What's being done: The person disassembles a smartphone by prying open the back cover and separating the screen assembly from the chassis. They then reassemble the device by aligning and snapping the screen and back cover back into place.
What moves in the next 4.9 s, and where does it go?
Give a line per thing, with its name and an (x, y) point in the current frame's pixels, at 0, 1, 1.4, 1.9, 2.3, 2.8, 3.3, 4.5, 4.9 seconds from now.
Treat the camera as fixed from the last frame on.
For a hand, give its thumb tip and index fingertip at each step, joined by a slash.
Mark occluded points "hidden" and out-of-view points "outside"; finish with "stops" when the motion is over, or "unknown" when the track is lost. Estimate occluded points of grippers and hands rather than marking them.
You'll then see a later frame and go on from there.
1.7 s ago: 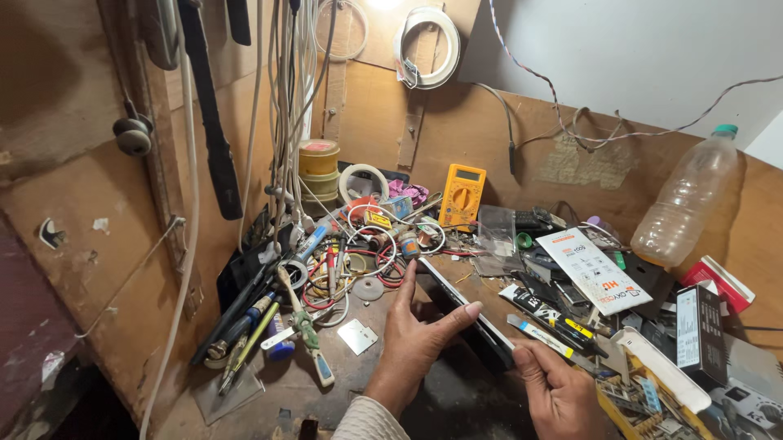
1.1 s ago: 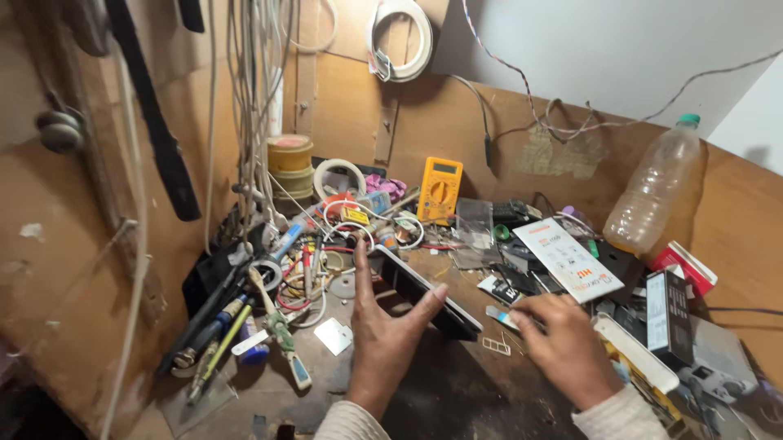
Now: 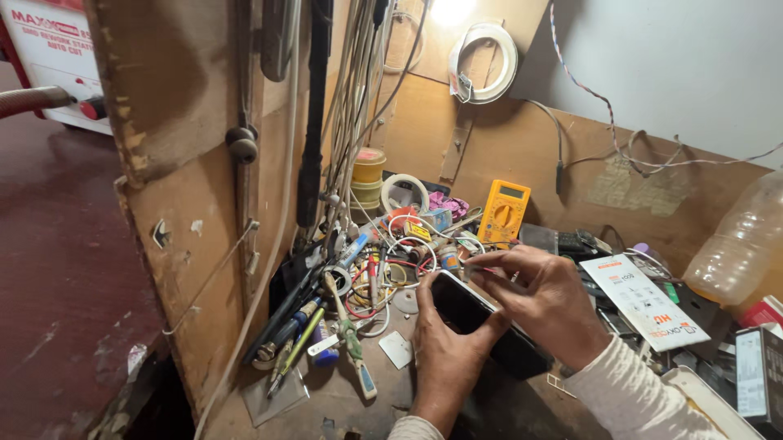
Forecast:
white smartphone: (487, 325) (476, 318) (472, 316) (459, 310) (459, 310) (455, 309) (464, 316) (479, 322) (464, 320)
left hand: (509, 312)/(436, 270) (505, 313)/(433, 264) (501, 310)/(449, 267) (497, 309)/(446, 268) (499, 314)/(447, 269) (493, 313)/(444, 268) (504, 314)/(444, 269) (512, 318)/(443, 268) (506, 321)/(448, 270)
right hand: (476, 281)/(473, 263) (471, 283)/(468, 268) (461, 276)/(462, 268) (457, 279)/(457, 270) (460, 274)/(462, 273) (455, 279)/(455, 271) (454, 271)/(457, 267) (462, 272)/(460, 258) (454, 274)/(455, 271)

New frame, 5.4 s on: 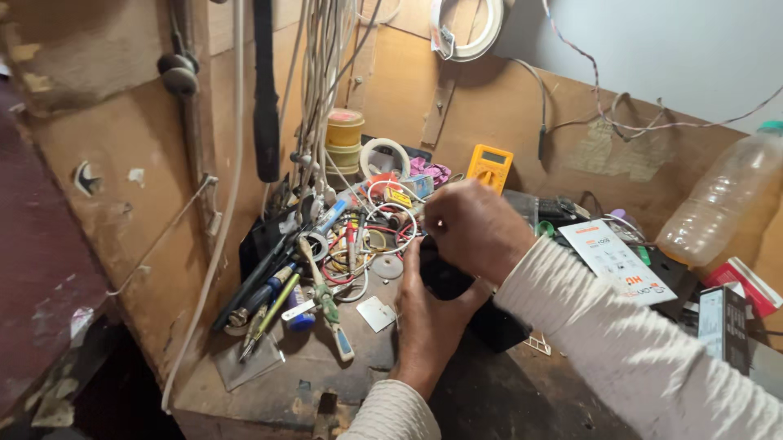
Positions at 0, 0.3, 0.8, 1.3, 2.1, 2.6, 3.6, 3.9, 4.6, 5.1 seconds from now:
white smartphone: (471, 293) (451, 291) (465, 297) (473, 297) (478, 299) (477, 299) (474, 296) (467, 292) (447, 280) (445, 280)
left hand: (493, 282)/(428, 235) (490, 285)/(427, 233) (488, 282)/(430, 236) (489, 282)/(434, 236) (497, 289)/(441, 244) (494, 285)/(438, 236) (498, 282)/(426, 234) (499, 282)/(418, 232) (487, 280)/(429, 238) (485, 282)/(428, 240)
right hand: (437, 229)/(434, 226) (442, 251)/(433, 239) (431, 236)/(426, 229) (434, 237)/(416, 226) (431, 217)/(428, 213) (433, 231)/(432, 225) (468, 249)/(466, 232) (457, 249)/(454, 232) (450, 243)/(448, 236) (447, 240)/(448, 239)

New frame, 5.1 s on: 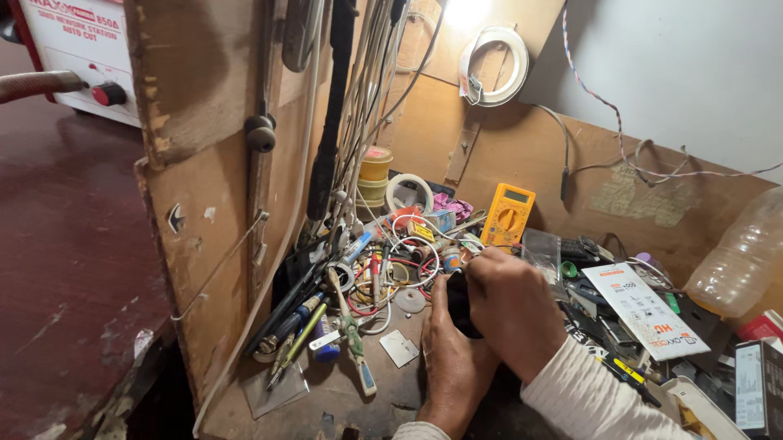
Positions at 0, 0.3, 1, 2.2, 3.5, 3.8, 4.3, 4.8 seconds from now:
white smartphone: (467, 318) (467, 317) (496, 337) (492, 334) (490, 346) (486, 357) (482, 363) (481, 363)
left hand: (509, 322)/(452, 276) (515, 323)/(459, 279) (521, 324)/(453, 275) (500, 320)/(455, 273) (488, 337)/(483, 293) (431, 292)/(488, 304) (424, 294)/(480, 304) (425, 293)/(481, 303)
right hand: (472, 278)/(472, 277) (469, 276)/(464, 273) (471, 268)/(468, 265) (557, 345)/(561, 343) (500, 416)/(508, 370) (480, 420)/(535, 374) (471, 432)/(500, 383) (471, 432)/(501, 395)

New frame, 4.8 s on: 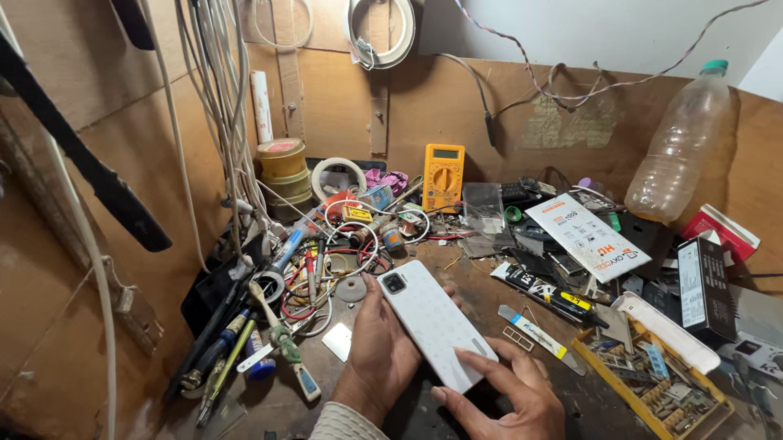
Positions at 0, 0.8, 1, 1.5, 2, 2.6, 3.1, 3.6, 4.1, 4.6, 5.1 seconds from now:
white smartphone: (437, 328) (437, 328) (441, 327) (447, 306) (449, 306) (453, 310) (432, 290) (442, 293) (469, 291) (456, 303) (447, 301)
left hand: (366, 275)/(426, 269) (366, 278)/(425, 271) (376, 273)/(429, 272) (452, 313)/(441, 272) (455, 311)/(442, 270) (457, 313)/(443, 269) (424, 288)/(422, 273) (435, 297)/(432, 265) (426, 280)/(435, 257) (430, 278)/(420, 254) (430, 279)/(408, 250)
right hand: (441, 396)/(463, 352) (440, 392)/(502, 315) (452, 377)/(506, 322) (487, 344)/(495, 322) (493, 342)/(497, 319) (496, 339)/(504, 320) (519, 339)/(506, 326) (509, 325)/(487, 315) (520, 336)/(508, 303) (506, 350)/(499, 306) (506, 349)/(492, 311)

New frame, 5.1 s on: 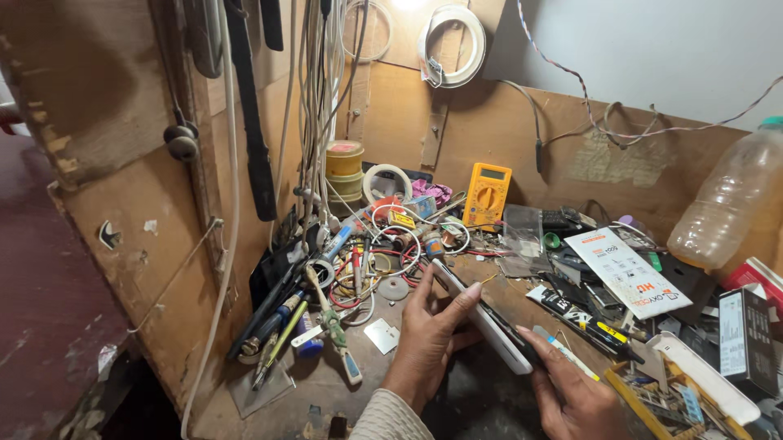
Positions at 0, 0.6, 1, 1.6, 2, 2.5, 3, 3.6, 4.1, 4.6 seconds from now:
white smartphone: (483, 315) (474, 306) (472, 274) (470, 266) (467, 269) stops
flat metal pry tool with blue and yellow label: (566, 353) (575, 361) (562, 351) (558, 334) (544, 297) (495, 256) (477, 254) (482, 250) (480, 251) (477, 253)
left hand: (473, 291)/(449, 261) (469, 286)/(448, 262) (495, 270)/(427, 227) (502, 278)/(436, 223) (495, 278)/(424, 222) (488, 276)/(422, 220) (478, 277)/(425, 218) stops
right hand: (535, 372)/(527, 332) (555, 363)/(559, 330) (550, 358)/(559, 335) (555, 337)/(569, 330) (550, 307)/(538, 291) (496, 272)/(490, 253) (478, 267)/(471, 246) stops

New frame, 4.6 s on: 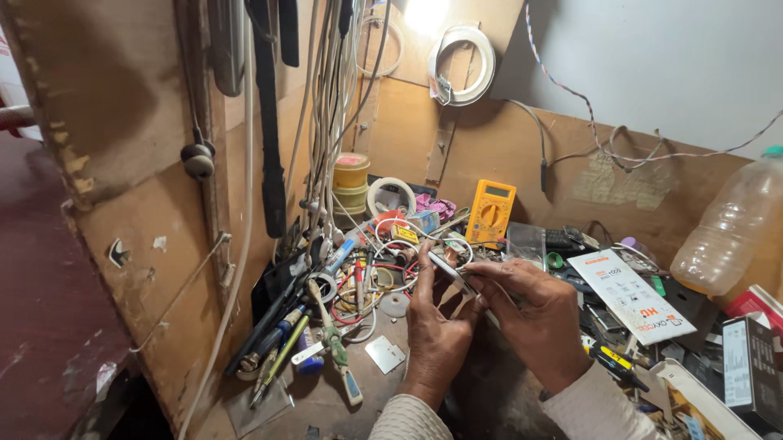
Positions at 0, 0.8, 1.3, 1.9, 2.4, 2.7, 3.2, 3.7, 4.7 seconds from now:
white smartphone: (467, 291) (477, 298) (472, 288) (488, 291) (487, 292) (484, 291) (479, 289) (474, 288) (471, 286)
flat metal pry tool with blue and yellow label: (487, 281) (499, 288) (511, 271) (496, 260) (497, 260) (506, 264) (506, 271) (501, 275) (499, 270)
left hand: (484, 301)/(427, 239) (491, 308)/(437, 239) (503, 305)/(443, 245) (504, 312)/(464, 249) (506, 308)/(464, 249) (501, 305)/(461, 245) (501, 306)/(451, 245) (499, 309)/(447, 244) (499, 299)/(432, 239)
right hand: (479, 283)/(474, 266) (479, 287)/(471, 271) (509, 279)/(502, 261) (491, 264)/(488, 252) (489, 264)/(484, 251) (483, 264)/(482, 246) (486, 275)/(480, 258) (487, 280)/(483, 266) (498, 272)/(494, 269)

